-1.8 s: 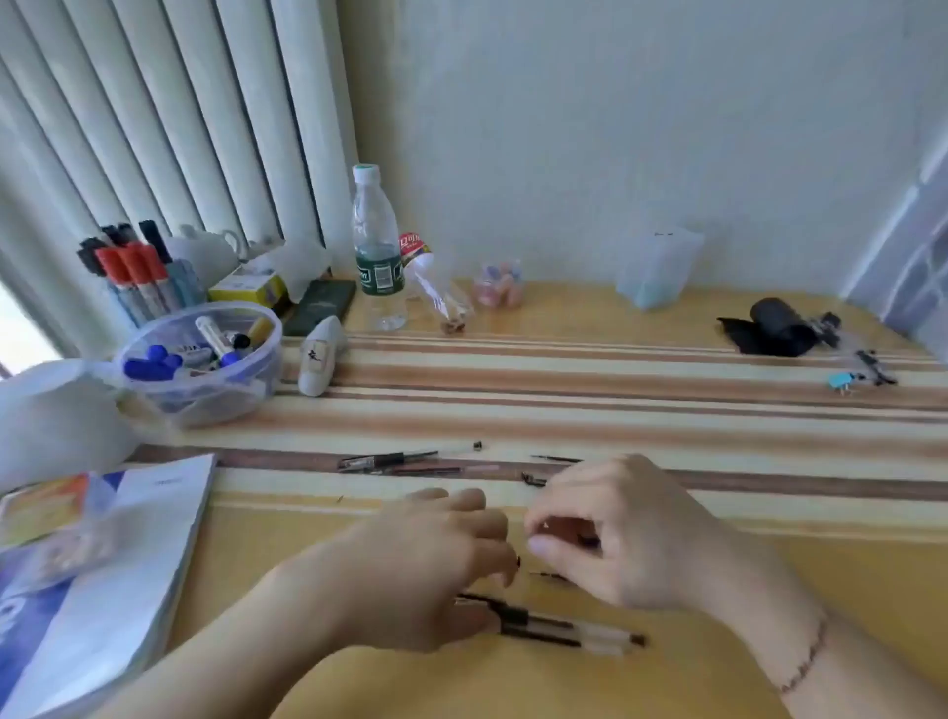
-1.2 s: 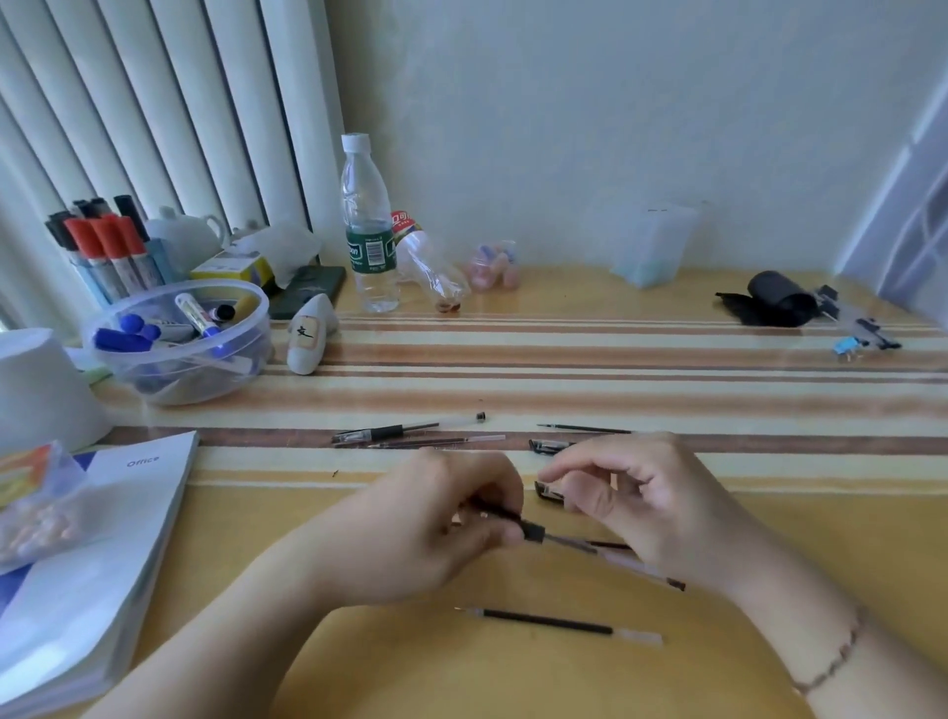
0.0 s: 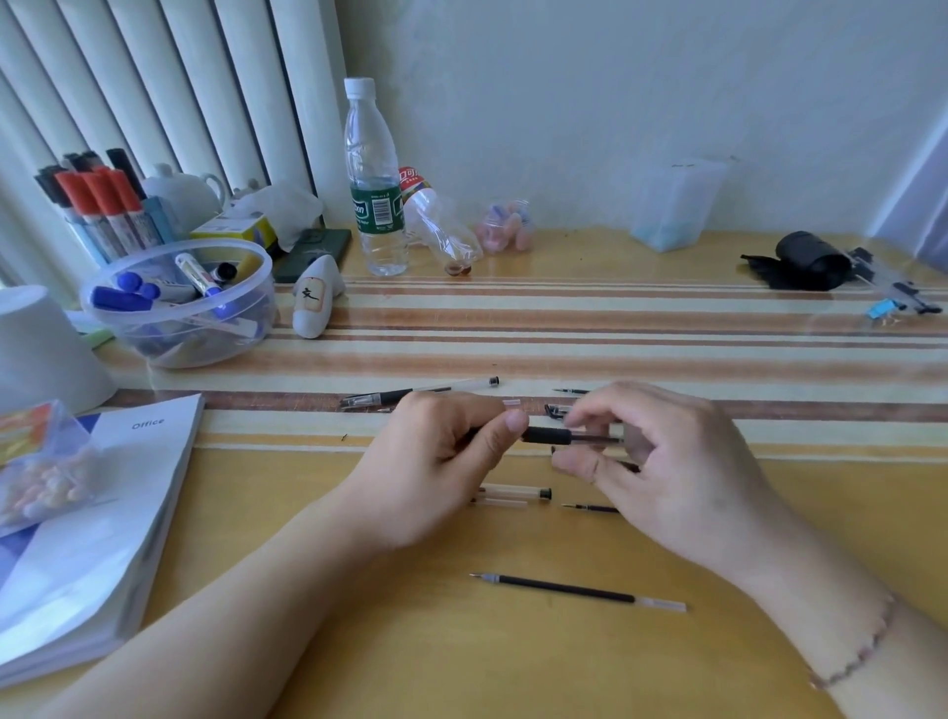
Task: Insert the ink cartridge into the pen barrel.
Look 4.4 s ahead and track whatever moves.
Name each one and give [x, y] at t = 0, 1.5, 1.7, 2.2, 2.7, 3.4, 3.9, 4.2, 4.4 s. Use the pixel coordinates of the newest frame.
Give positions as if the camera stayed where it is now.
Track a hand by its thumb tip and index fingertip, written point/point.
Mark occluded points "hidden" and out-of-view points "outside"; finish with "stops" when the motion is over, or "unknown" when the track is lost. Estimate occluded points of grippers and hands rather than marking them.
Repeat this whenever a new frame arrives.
clear pen barrel with black grip: [575, 436] [613, 539] [615, 533] [595, 588] [594, 624] [622, 572] [631, 504] [617, 498] [670, 366]
black ink cartridge: [578, 592] [578, 592] [578, 592] [537, 608] [540, 647] [568, 559] [574, 496] [560, 496] [548, 425]
left hand: [526, 410]/[473, 459] [482, 391]/[470, 415] [495, 407]/[479, 430] [506, 461]/[513, 443] [502, 464]/[508, 442] [505, 451]/[509, 443] [538, 484]/[540, 471] [542, 492]/[545, 486] [499, 413]/[495, 423]
right hand: [554, 450]/[561, 427] [584, 579]/[591, 553] [583, 599]/[594, 550] [579, 629]/[579, 590] [591, 658]/[585, 622] [660, 605]/[672, 602] [609, 528]/[619, 526] [588, 523]/[603, 517] [691, 356]/[630, 358]

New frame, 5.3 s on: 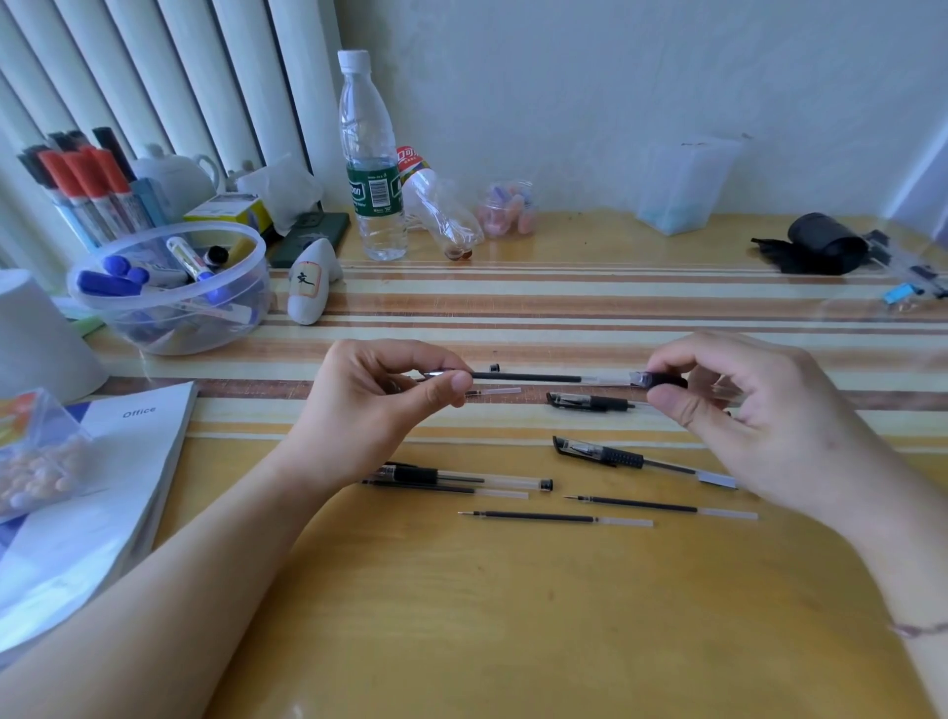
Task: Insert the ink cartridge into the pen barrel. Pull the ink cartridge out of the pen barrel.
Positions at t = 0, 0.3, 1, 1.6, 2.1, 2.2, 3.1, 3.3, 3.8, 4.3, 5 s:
clear pen barrel with black grip: [667, 381] [666, 386] [648, 394] [589, 428] [558, 447] [544, 445] [594, 398] [582, 411] [561, 432] [638, 369] [623, 391]
black ink cartridge: [533, 377] [532, 377] [526, 382] [516, 424] hidden hidden hidden hidden hidden hidden hidden
black pen cap: hidden hidden hidden hidden hidden hidden [446, 379] [457, 407] [484, 437] [570, 373] [561, 399]
left hand: [465, 376]/[469, 390] [466, 377]/[466, 390] [467, 382]/[466, 392] [514, 435]/[516, 411] [528, 444]/[522, 426] [526, 446]/[520, 430] [447, 397]/[466, 367] [480, 416]/[496, 398] [518, 446]/[536, 433] [554, 474]/[544, 365] [542, 540]/[544, 540]
right hand: [656, 393]/[645, 384] [654, 399]/[645, 389] [652, 390]/[624, 385] [598, 449]/[595, 427] [578, 428]/[554, 387] [562, 444]/[546, 404] [614, 416]/[591, 393] [602, 425]/[578, 401] [577, 432]/[560, 417] [656, 375]/[633, 356] [644, 399]/[632, 392]

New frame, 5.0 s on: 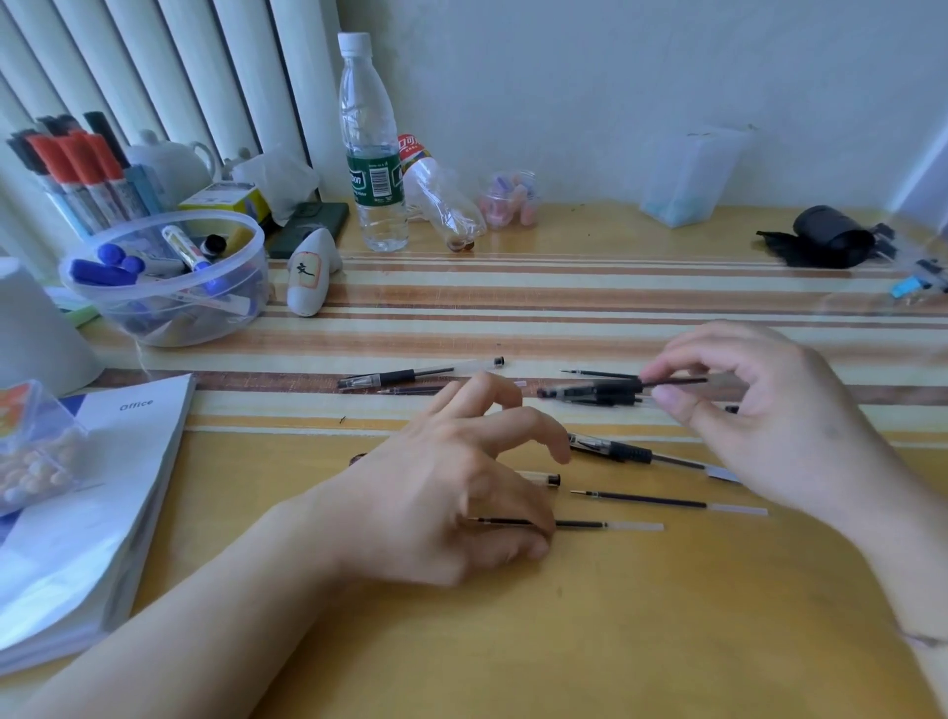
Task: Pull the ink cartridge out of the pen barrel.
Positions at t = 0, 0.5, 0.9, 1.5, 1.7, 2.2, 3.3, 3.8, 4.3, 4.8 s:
clear pen barrel with black grip: [634, 385] [545, 523] [558, 531] stops
black ink cartridge: [570, 523] [559, 544] stops
clear pen barrel with black grip: [536, 477] [536, 477] [536, 477] [506, 407] [510, 411] [503, 348] [505, 382] [630, 320] [622, 393] [618, 371]
black ink cartridge: [449, 484] [449, 484] [449, 484] [449, 484] [449, 484] [449, 484] [449, 484] [449, 484] [449, 484] [469, 491]
black ink cartridge: hidden hidden hidden hidden hidden hidden hidden [479, 325] [523, 387] [545, 359]
black pen cap: [569, 393] [476, 525] [473, 539] stops
left hand: [551, 537]/[552, 536] [469, 363]/[471, 380] [465, 455]/[469, 448] [489, 412]/[491, 417] [509, 416]/[498, 430] [459, 349]/[445, 379] [463, 345]/[441, 418] [403, 307]/[394, 362] [469, 362]/[455, 399] [468, 485]/[473, 478]
right hand: [654, 394]/[642, 386] [559, 533]/[556, 524] [578, 466]/[574, 458] [558, 409]/[545, 387] [547, 403]/[556, 425] [579, 331]/[581, 372] [537, 389]/[541, 388] [650, 337]/[650, 319] [595, 393]/[563, 401] [609, 385]/[598, 403]

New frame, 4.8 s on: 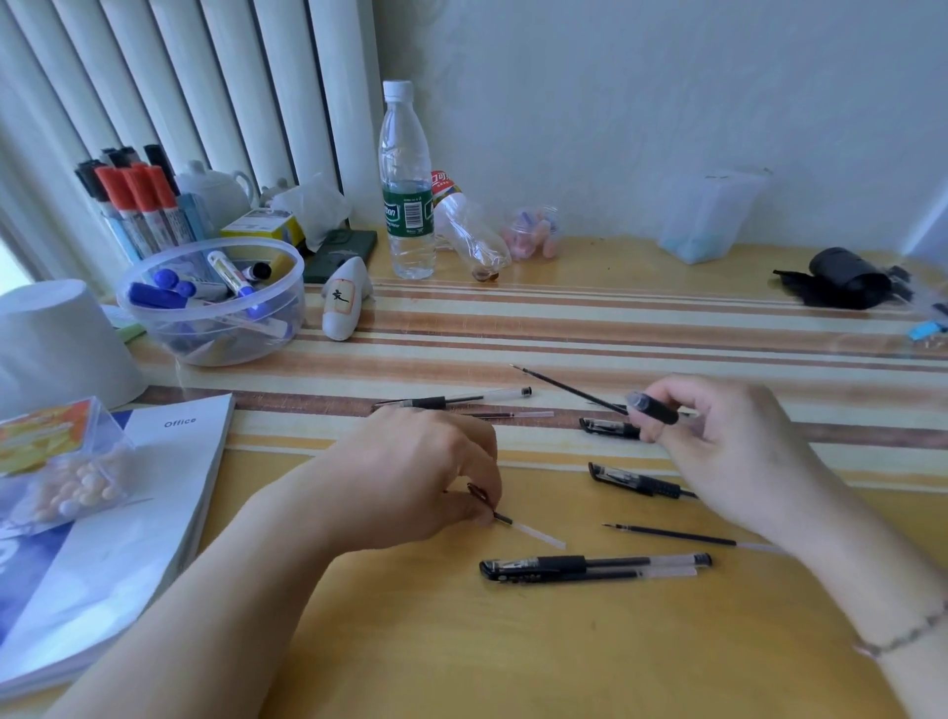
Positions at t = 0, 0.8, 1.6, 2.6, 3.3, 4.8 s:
clear pen barrel with black grip: [656, 409] [600, 418] [595, 421] [574, 419] [575, 424] [558, 444]
black ink cartridge: [507, 520] [491, 415] [515, 415] [511, 391] hidden hidden
black ink cartridge: [578, 393] [495, 512] stops
left hand: [503, 514]/[506, 507] [467, 402]/[470, 400] [488, 412]/[494, 413] [506, 373]/[502, 349] [533, 421]/[516, 398] [537, 441]/[527, 423]
right hand: [640, 420]/[631, 438] [593, 443]/[575, 415] [602, 422]/[568, 404] [575, 438]/[563, 425] [577, 438]/[560, 416] [569, 447]/[574, 473]

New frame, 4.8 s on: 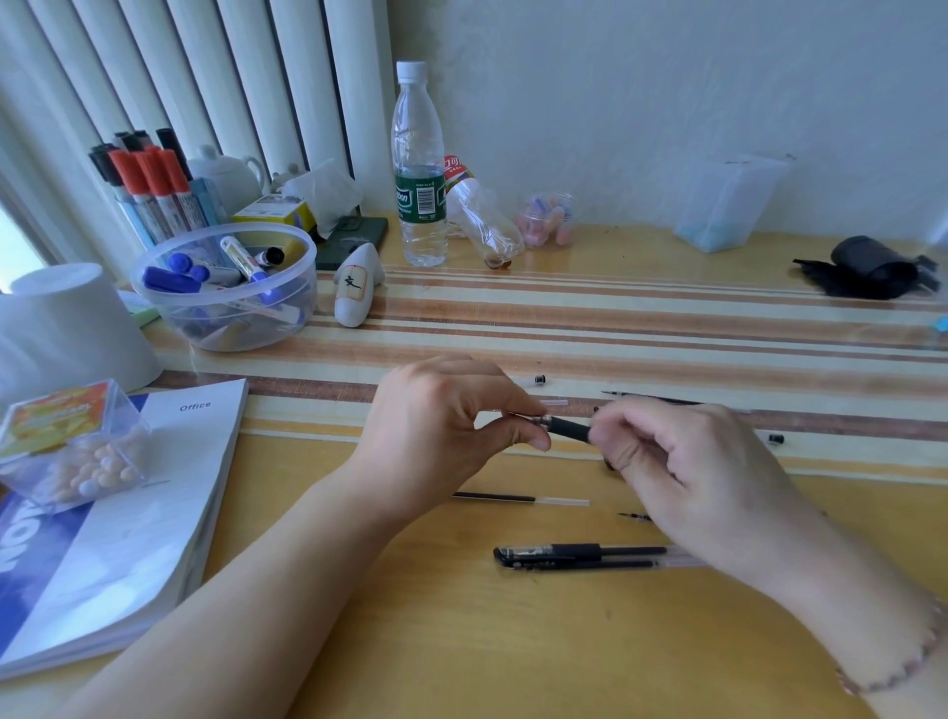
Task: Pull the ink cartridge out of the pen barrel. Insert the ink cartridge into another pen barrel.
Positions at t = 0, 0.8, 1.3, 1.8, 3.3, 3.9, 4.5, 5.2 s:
clear pen barrel with black grip: [575, 431] [605, 393] [602, 408] [586, 416] [557, 452] [598, 411] [569, 425] [540, 472]
black pen cap: hidden hidden [488, 404] [501, 428] hidden [526, 390] [507, 421] hidden
black pen cap: [628, 465] [628, 465] [628, 465] [628, 465] [628, 465] [628, 465] [627, 454] [626, 443]
left hand: [554, 428]/[542, 410] [458, 397]/[504, 291] [515, 413]/[514, 265] [511, 434]/[550, 296] [513, 449]/[614, 373] [524, 389]/[534, 384] [560, 437]/[556, 416] [538, 453]/[532, 421]
right hand: [587, 434]/[592, 461] [624, 410]/[605, 407] [613, 415]/[592, 392] [610, 420]/[587, 405] [572, 451]/[561, 448] [609, 419]/[593, 403] [561, 434]/[550, 409] [672, 462]/[688, 467]

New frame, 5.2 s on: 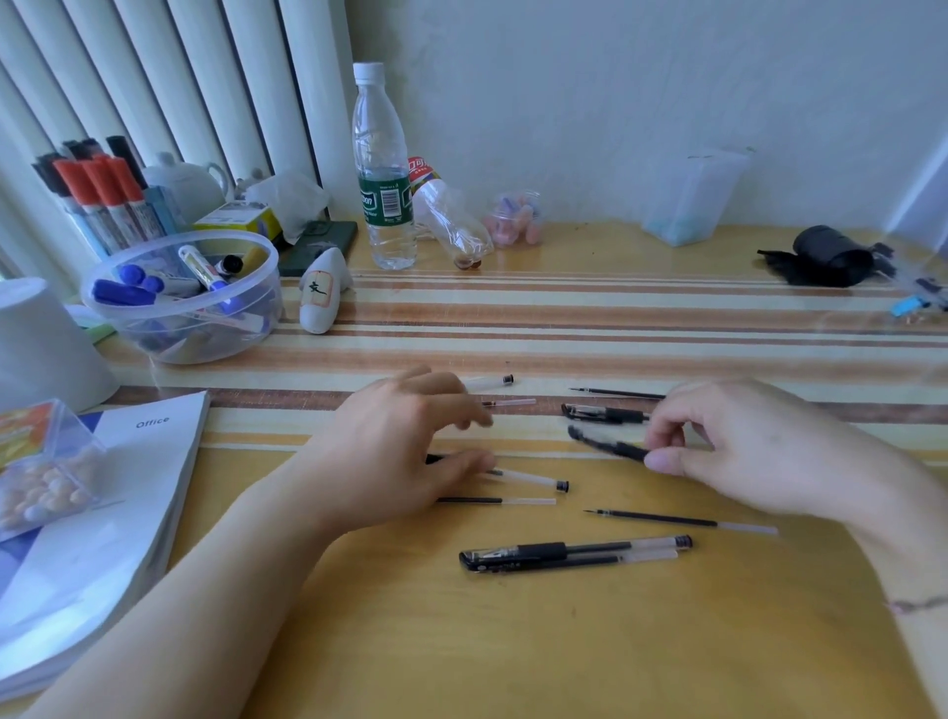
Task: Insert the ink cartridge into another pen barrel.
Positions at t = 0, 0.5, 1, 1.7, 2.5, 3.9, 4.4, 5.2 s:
clear pen barrel with black grip: [637, 452] [553, 446] [557, 430] [581, 426] [637, 437] [713, 465] [704, 452] [705, 344]
black ink cartridge: [681, 520] [681, 520] [681, 520] [681, 520] [681, 520] [662, 495] [616, 449] [575, 410]
black ink cartridge: hidden hidden hidden hidden [570, 435] [637, 496] stops
black pen cap: [592, 439] hidden hidden [468, 412] [488, 417] [474, 418] [480, 417] [454, 417]
left hand: [501, 453]/[497, 421] [552, 450]/[544, 453] [527, 421]/[512, 438] [515, 392]/[500, 445] [537, 421]/[531, 441] [531, 423]/[523, 426] [541, 420]/[547, 435] [498, 410]/[495, 440]
right hand: [636, 456]/[652, 460] [566, 433]/[581, 471] [571, 420]/[548, 424] [561, 445]/[580, 420] [588, 451]/[582, 446] [695, 512]/[700, 499] [652, 478]/[654, 469] [699, 333]/[659, 364]

